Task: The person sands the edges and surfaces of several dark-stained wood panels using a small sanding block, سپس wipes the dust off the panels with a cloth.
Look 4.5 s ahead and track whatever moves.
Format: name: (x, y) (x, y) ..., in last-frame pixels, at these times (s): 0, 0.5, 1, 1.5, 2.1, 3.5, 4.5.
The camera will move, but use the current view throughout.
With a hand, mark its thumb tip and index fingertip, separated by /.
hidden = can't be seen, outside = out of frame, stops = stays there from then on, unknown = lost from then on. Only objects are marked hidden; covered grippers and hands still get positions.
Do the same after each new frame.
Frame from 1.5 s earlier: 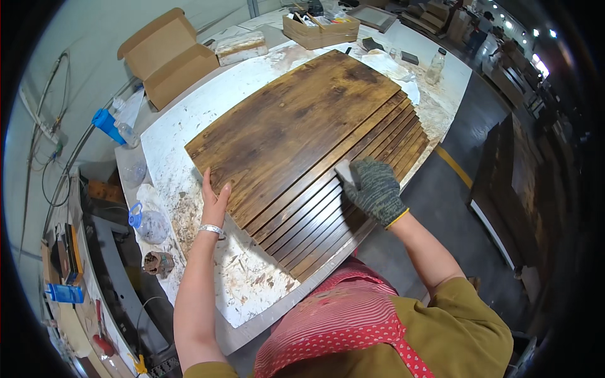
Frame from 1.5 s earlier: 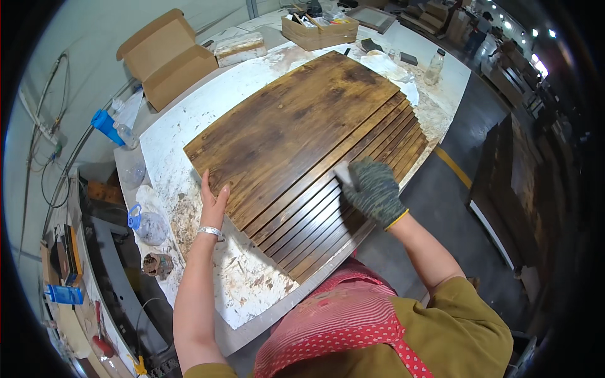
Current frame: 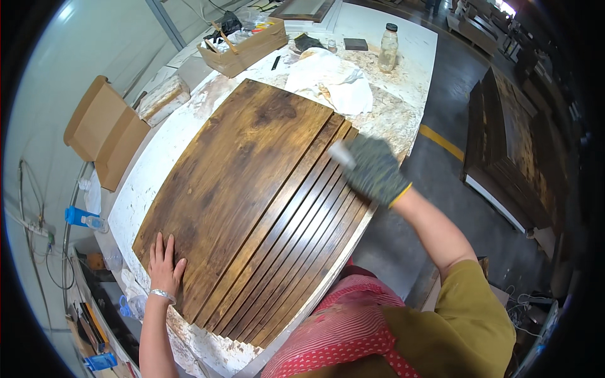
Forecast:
small white sanding block: (341, 155) (365, 130) (372, 129) (370, 159) (268, 278) (260, 337) (365, 197)
right hand: (345, 162)/(343, 155) (368, 140)/(369, 126) (369, 135)/(376, 123) (376, 167)/(377, 151) (289, 285)/(270, 266) (273, 335)/(271, 331) (370, 209)/(368, 188)

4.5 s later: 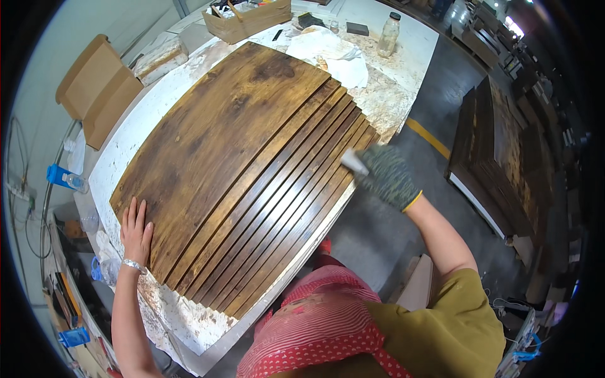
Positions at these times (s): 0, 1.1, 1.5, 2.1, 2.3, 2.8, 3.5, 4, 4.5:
small white sanding block: (354, 162) (208, 338) (161, 305) hidden hidden hidden hidden hidden hidden
stained white cloth: (330, 55) (330, 55) (330, 55) (330, 55) (330, 55) (328, 50) (310, 66) (362, 77) (220, 273)
left hand: (148, 225)/(143, 204) (167, 210)/(157, 189) (171, 206)/(162, 184) (161, 222)/(152, 201) (157, 233)/(147, 209) (152, 243)/(141, 219) (152, 238)/(141, 222) (159, 234)/(148, 210) (157, 222)/(154, 202)
right hand: (358, 174)/(358, 153) (216, 343)/(208, 329) (184, 318)/(183, 320) (264, 241)/(253, 218) (356, 77)/(362, 68) (342, 59)/(345, 54) (311, 86)/(295, 77) (364, 54)/(359, 43) (210, 292)/(183, 285)

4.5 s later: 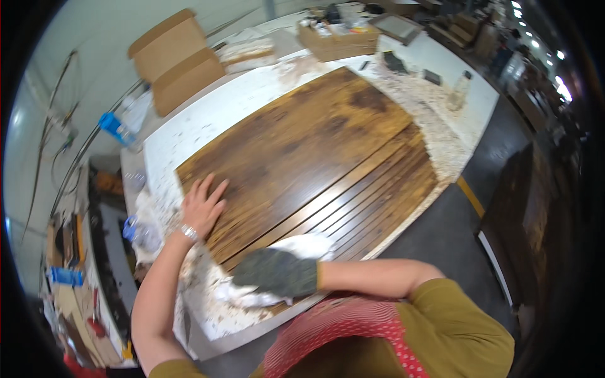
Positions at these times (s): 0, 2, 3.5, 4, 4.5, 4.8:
stained white cloth: (279, 267) (429, 161) (454, 138) (319, 255) (259, 307) (305, 261)
left hand: (221, 204)/(223, 184) (221, 206)/(219, 184) (212, 207)/(212, 186) (226, 200)/(225, 179) (232, 196)/(230, 175) unknown
right hand: (261, 282)/(237, 270) (430, 146)/(426, 139) (450, 129)/(445, 122) (319, 266)/(303, 254) (263, 317)/(246, 309) (309, 259)/(305, 244)

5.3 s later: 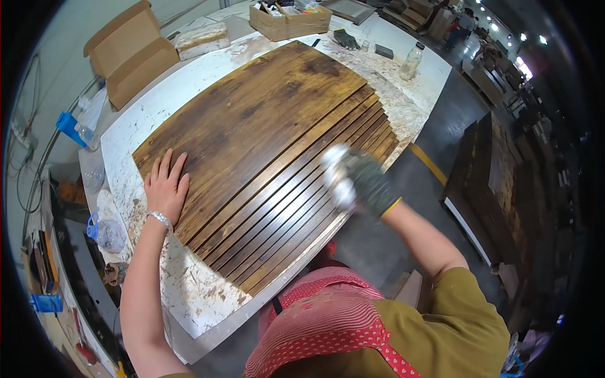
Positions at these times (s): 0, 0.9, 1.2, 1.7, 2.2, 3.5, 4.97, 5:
stained white cloth: (339, 176) (403, 132) (383, 155) (320, 219) (285, 251) (309, 246) (352, 191) (342, 200)
left hand: (185, 178)/(181, 157) (170, 188)/(170, 166) (174, 183)/(174, 160) (187, 173)/(184, 151) stops
right hand: (341, 191)/(341, 168) (403, 126)/(400, 116) (383, 151)/(380, 138) (314, 220)/(313, 205) (271, 253)/(270, 242) (302, 262)/(294, 252) (350, 211)/(343, 197) (350, 215)/(342, 203)

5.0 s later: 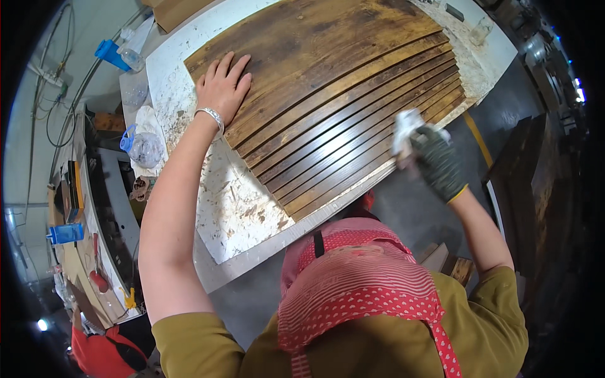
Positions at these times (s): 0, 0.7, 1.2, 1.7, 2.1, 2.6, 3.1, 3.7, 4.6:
stained white cloth: (408, 135) (293, 225) (425, 121) (454, 100) (480, 94) (464, 102) (474, 70) (470, 68) (470, 58)
stack of dark-stained wood panels: (323, 90) (323, 90) (323, 90) (323, 90) (323, 90) (323, 90) (323, 90) (329, 83) (347, 101)
left hand: (247, 79)/(244, 59) (242, 78)/(241, 58) (230, 85)/(231, 66) (215, 96)/(217, 76) (221, 95)/(210, 80) (222, 96)/(213, 78) (231, 95)/(222, 77) (246, 34)/(239, 26) (311, 24)/(295, 39)
right hand: (414, 154)/(409, 138) (295, 238)/(289, 228) (415, 134)/(412, 125) (448, 122)/(441, 109) (471, 105)/(469, 93) (465, 117)/(460, 105) (478, 77)/(480, 63) (464, 50)/(462, 39) (432, 31)/(431, 24)

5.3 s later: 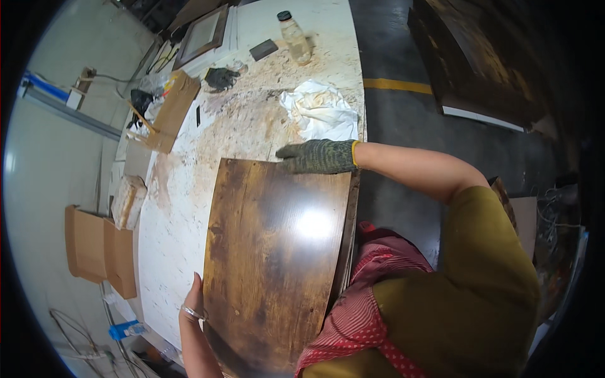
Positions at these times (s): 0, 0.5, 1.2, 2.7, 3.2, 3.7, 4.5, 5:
stack of dark-stained wood panels: (276, 265) (271, 267) (264, 270) (255, 198) (255, 201) (262, 215) (253, 235) (261, 246)
left hand: (196, 272)/(217, 277) (207, 316)/(216, 318) (215, 330)/(227, 328) (201, 266)/(213, 257) (210, 280)/(220, 256) (266, 310)/(273, 286) (263, 317)/(267, 293) (290, 318)/(291, 303)
right hand: (291, 172)/(282, 150) (356, 271)/(354, 268) (283, 236)/(280, 233) (197, 162)/(202, 183) (197, 163)/(204, 181) (271, 167)/(267, 183) (303, 176)/(293, 188) (318, 188)/(304, 196)

